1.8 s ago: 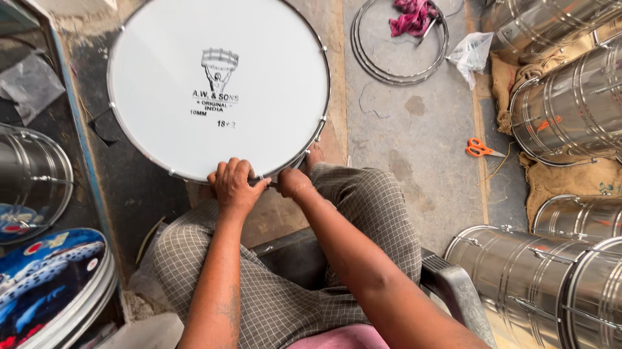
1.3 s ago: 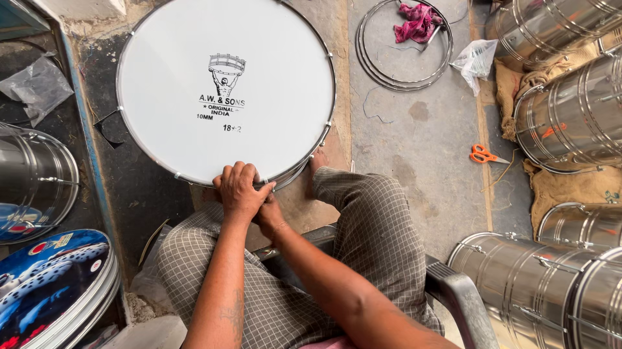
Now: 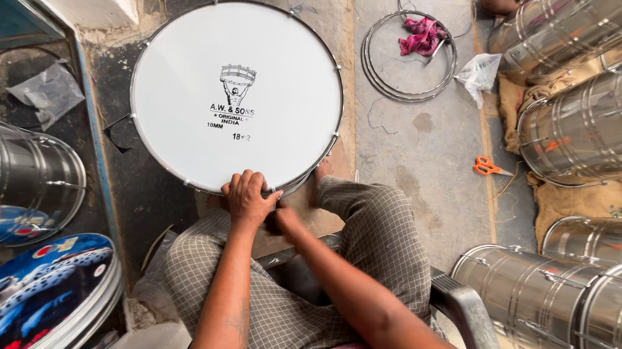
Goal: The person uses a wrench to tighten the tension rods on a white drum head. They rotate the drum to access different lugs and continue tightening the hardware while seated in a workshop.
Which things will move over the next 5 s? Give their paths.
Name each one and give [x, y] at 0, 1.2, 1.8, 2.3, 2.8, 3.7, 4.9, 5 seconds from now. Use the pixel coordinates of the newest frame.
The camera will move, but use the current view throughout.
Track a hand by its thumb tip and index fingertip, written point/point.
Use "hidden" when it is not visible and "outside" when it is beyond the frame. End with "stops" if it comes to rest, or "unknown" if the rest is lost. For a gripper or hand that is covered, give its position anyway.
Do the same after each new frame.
steel drum with white head: [236, 99] [238, 100] [238, 102] [255, 109] [255, 106] [238, 103] stops
small metal wrench: hidden [283, 201] hidden hidden [362, 106] [302, 202] [275, 205] [277, 206]
left hand: [280, 194]/[263, 188] [279, 196]/[262, 190] [282, 197]/[262, 187] [284, 196]/[268, 182] [236, 178]/[206, 185] [278, 187]/[265, 175] [283, 195]/[273, 183] [283, 194]/[272, 184]
right hand: [269, 209]/[267, 202] [284, 202]/[288, 207] [258, 205]/[255, 202] [287, 185]/[285, 184] [340, 111]/[356, 115] [305, 208]/[303, 210] [257, 208]/[261, 202] [258, 208]/[258, 205]

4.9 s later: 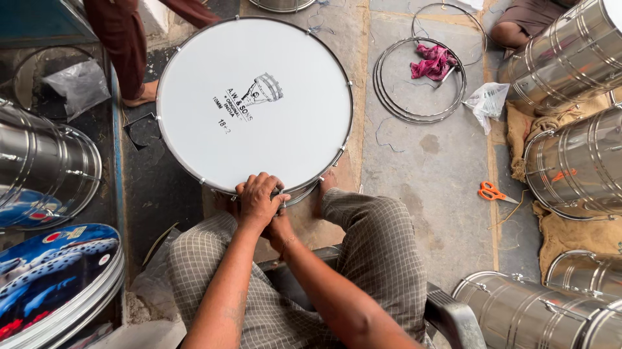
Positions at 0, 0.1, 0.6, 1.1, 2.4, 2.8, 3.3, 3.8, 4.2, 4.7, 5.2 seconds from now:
steel drum with white head: [255, 109] [254, 109] [251, 110] [250, 111] [259, 116] [256, 116] [252, 116] [249, 120] [249, 122] [249, 120] [244, 118]
small metal wrench: [281, 209] [283, 211] [292, 221] hidden [276, 216] [273, 222] [274, 217] [273, 218] [274, 220] [272, 226] hidden
left hand: [290, 199]/[280, 187] [289, 198]/[280, 188] [288, 198]/[278, 188] [276, 200]/[267, 188] [283, 203]/[269, 195] [283, 203]/[268, 194] [281, 201]/[269, 192] [281, 203]/[268, 194] [279, 207]/[268, 197] [270, 219]/[251, 169] [279, 205]/[263, 197]
right hand: [263, 212]/[268, 206] [265, 212]/[265, 208] [289, 210]/[288, 213] [281, 204]/[275, 209] [279, 201]/[276, 207] [277, 203]/[274, 210] [280, 204]/[277, 209] [280, 203]/[277, 207] [276, 205]/[273, 211] [271, 226]/[265, 227] [261, 209]/[258, 206]

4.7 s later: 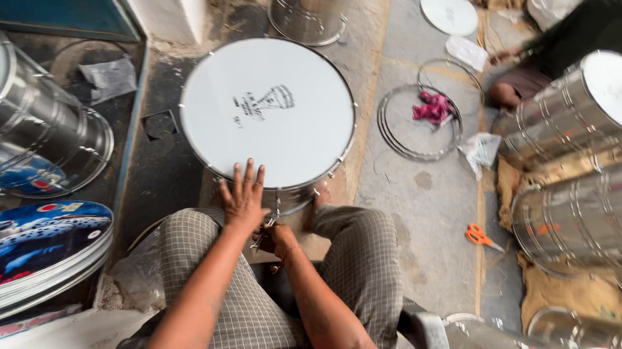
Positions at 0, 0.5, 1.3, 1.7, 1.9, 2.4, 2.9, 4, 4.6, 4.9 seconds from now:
small metal wrench: [268, 225] hidden hidden hidden [282, 213] [274, 221] hidden [274, 219] [281, 221] [280, 223]
left hand: [269, 211]/[261, 160] [281, 199]/[267, 189] stops
right hand: [267, 225]/[262, 225] [262, 205]/[259, 203] [264, 222]/[260, 220] [265, 212]/[262, 214] [284, 218]/[286, 224] [271, 225]/[269, 225] [267, 212]/[263, 214] [265, 217]/[265, 219] [279, 229]/[277, 234] [274, 232]/[275, 228]

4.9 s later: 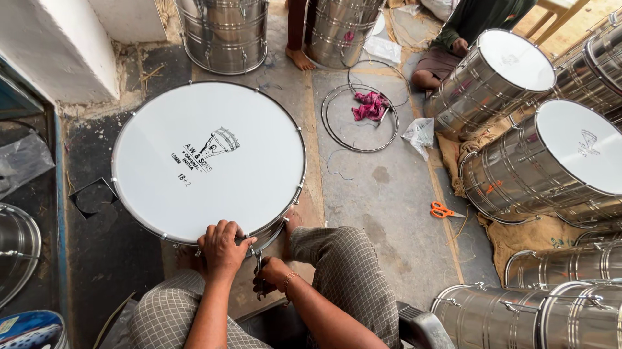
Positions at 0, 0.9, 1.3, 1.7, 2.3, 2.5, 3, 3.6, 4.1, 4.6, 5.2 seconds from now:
small metal wrench: [259, 264] [252, 266] [253, 262] [254, 259] [355, 168] [352, 168] [274, 236] [259, 269] [255, 263] [251, 258] [328, 189]
right hand: [255, 275]/[255, 271] [248, 277]/[247, 273] [229, 255]/[224, 255] [251, 257]/[248, 266] [350, 178]/[345, 182] [348, 164]/[341, 169] [269, 245]/[272, 248] [256, 281]/[259, 281] [232, 253]/[231, 247] [248, 262]/[246, 266] [333, 195]/[326, 196]

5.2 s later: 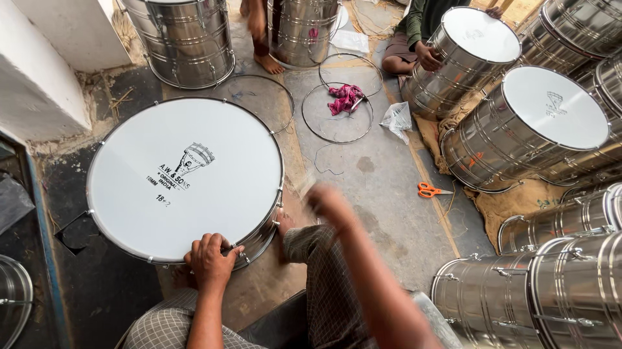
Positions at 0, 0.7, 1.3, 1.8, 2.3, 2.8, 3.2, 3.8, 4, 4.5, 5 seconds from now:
steel drum with white head: [186, 180] [187, 179] [185, 176] [187, 176] [185, 181] [177, 181] [187, 174] [187, 176] [190, 176] [193, 174] [203, 176]
small metal wrench: [308, 189] [272, 238] hidden hidden [251, 258] [281, 163] [284, 190] [256, 263] [247, 272] stops
left hand: [242, 249]/[225, 247] [242, 250]/[225, 249] [243, 250]/[225, 249] [243, 251]/[227, 249] [240, 252]/[223, 248] [189, 252]/[175, 262] [161, 243]/[149, 247] [248, 244]/[231, 235] [246, 244]/[233, 238] stops
right hand: [314, 194]/[307, 196] [274, 242]/[269, 246] [225, 275]/[221, 274] [227, 262]/[220, 264] [259, 263]/[265, 264] [272, 170]/[285, 167] [269, 202]/[280, 194] [256, 270]/[256, 267] [244, 282]/[245, 279] [250, 250]/[247, 254] [246, 246]/[243, 255]

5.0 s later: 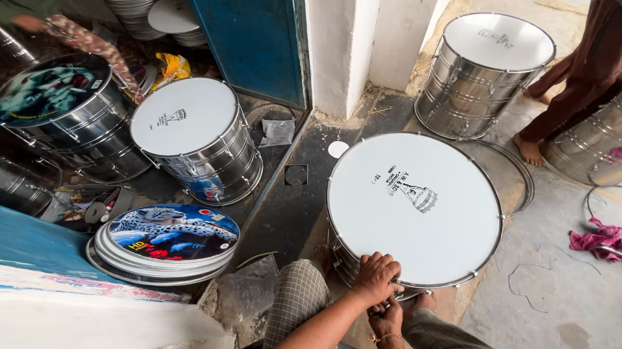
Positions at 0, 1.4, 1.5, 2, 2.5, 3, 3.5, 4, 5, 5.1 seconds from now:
steel drum with white head: [414, 210] [411, 212] [405, 209] [398, 206] [397, 206] [395, 201] [397, 204] [401, 199] stops
small metal wrench: [383, 306] hidden hidden [372, 298] [367, 301] [374, 296] [373, 296] [376, 300] stops
left hand: [403, 290]/[396, 274] [403, 288]/[396, 271] [401, 290]/[394, 272] [393, 288]/[386, 277] [392, 288]/[384, 278] [390, 289]/[383, 278] [389, 291]/[381, 281] [392, 284]/[384, 269] stops
right hand: [393, 287]/[388, 291] [388, 290]/[386, 294] [385, 291]/[385, 296] [381, 290]/[376, 294] [380, 293]/[375, 295] [379, 289]/[376, 293] [378, 290]/[377, 294] [372, 304]/[370, 303] [379, 297]/[373, 299] [382, 298]/[376, 302]

